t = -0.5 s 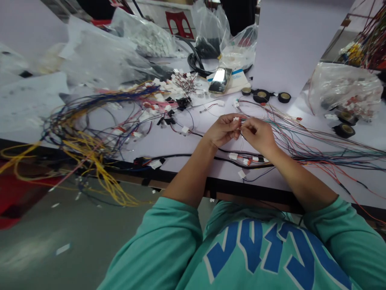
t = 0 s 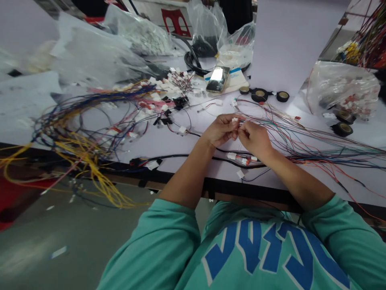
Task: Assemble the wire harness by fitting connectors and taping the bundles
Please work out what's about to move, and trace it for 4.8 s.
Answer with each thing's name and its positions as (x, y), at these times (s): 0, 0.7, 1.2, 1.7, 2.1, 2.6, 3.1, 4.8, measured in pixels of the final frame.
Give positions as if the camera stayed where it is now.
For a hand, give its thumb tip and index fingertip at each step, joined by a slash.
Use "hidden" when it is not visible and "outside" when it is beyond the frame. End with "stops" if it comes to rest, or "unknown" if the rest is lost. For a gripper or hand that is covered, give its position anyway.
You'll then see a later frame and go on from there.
multicoloured wire harness with connectors: (288, 153) (300, 154) (277, 143) (281, 146) (285, 155) (281, 161) (286, 159) (294, 160)
left hand: (242, 121)/(243, 121) (239, 115)/(239, 121) (234, 122)/(230, 123) (233, 126)/(227, 127) (228, 143)/(231, 148) (243, 169)/(245, 178) (237, 162)/(237, 170) unknown
right hand: (240, 130)/(238, 136) (244, 132)/(242, 115) (285, 151)/(288, 153) (291, 154)/(282, 152) (300, 150)/(294, 157) (285, 151)/(284, 152) (289, 145)/(293, 145) (307, 124)/(311, 123)

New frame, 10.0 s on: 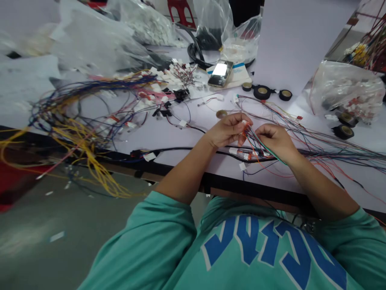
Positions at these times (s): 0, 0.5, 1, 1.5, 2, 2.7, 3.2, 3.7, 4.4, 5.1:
multicoloured wire harness with connectors: (299, 152) (301, 151) (301, 152) (300, 152) (299, 152) (299, 151) (298, 152) (274, 144) (274, 136) (275, 145)
left hand: (249, 126)/(248, 126) (252, 126)/(250, 126) (256, 128)/(252, 126) (259, 130)/(252, 126) (260, 130)/(252, 126) (260, 130)/(252, 127) (261, 130)/(253, 127) (235, 113)/(230, 114) (231, 112)/(228, 112) (235, 118)/(228, 118)
right hand: (255, 137)/(254, 139) (256, 136)/(257, 141) (256, 135)/(260, 140) (257, 137)/(261, 141) (254, 134)/(257, 140) (258, 137)/(260, 140) (255, 137)/(257, 141) (270, 135)/(265, 139) (276, 141)/(273, 142) (284, 149)/(275, 147)

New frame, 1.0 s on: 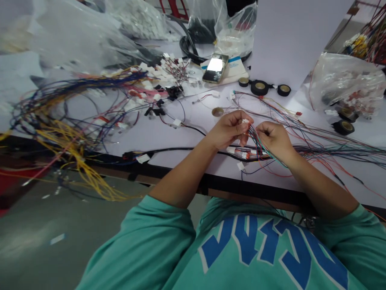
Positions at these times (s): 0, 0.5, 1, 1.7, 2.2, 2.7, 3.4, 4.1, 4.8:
multicoloured wire harness with connectors: (300, 151) (300, 150) (299, 150) (298, 149) (298, 150) (273, 142) (273, 134) (274, 143) (276, 143)
left hand: (253, 127)/(249, 124) (256, 128)/(249, 124) (257, 128)/(249, 124) (258, 128)/(250, 124) (258, 129)/(251, 125) (232, 111)/(226, 111) (227, 109)/(224, 109) (231, 115)/(224, 116) (231, 120)/(225, 118)
right hand: (254, 133)/(258, 139) (255, 135)/(259, 139) (252, 133)/(255, 139) (256, 135)/(258, 139) (253, 136)/(255, 140) (268, 133)/(264, 137) (275, 138)/(272, 140) (283, 147)/(274, 144) (288, 147)/(278, 149)

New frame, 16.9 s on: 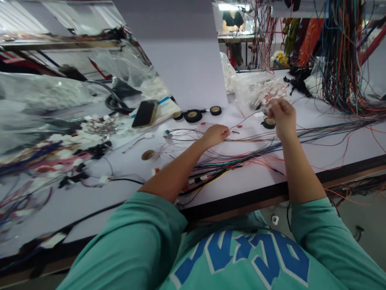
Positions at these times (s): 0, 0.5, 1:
thin brown wire with white connector: (247, 118) (278, 129) (227, 118)
left hand: (229, 133)/(227, 138) (217, 136)/(216, 139) (227, 126)/(225, 136)

